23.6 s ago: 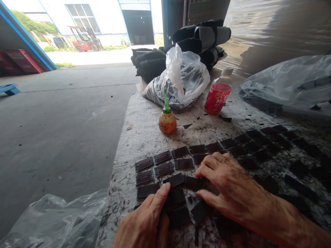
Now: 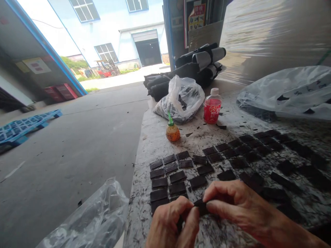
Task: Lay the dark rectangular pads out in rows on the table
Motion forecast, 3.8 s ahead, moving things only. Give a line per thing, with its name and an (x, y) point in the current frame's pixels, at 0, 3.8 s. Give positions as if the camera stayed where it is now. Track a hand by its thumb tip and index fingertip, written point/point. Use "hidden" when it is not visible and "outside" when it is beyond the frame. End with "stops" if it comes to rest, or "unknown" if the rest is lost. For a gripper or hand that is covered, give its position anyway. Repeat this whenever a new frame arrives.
dark rectangular pad: (200, 206) (199, 157)
right hand: (208, 206)/(205, 214) (209, 156)/(208, 160)

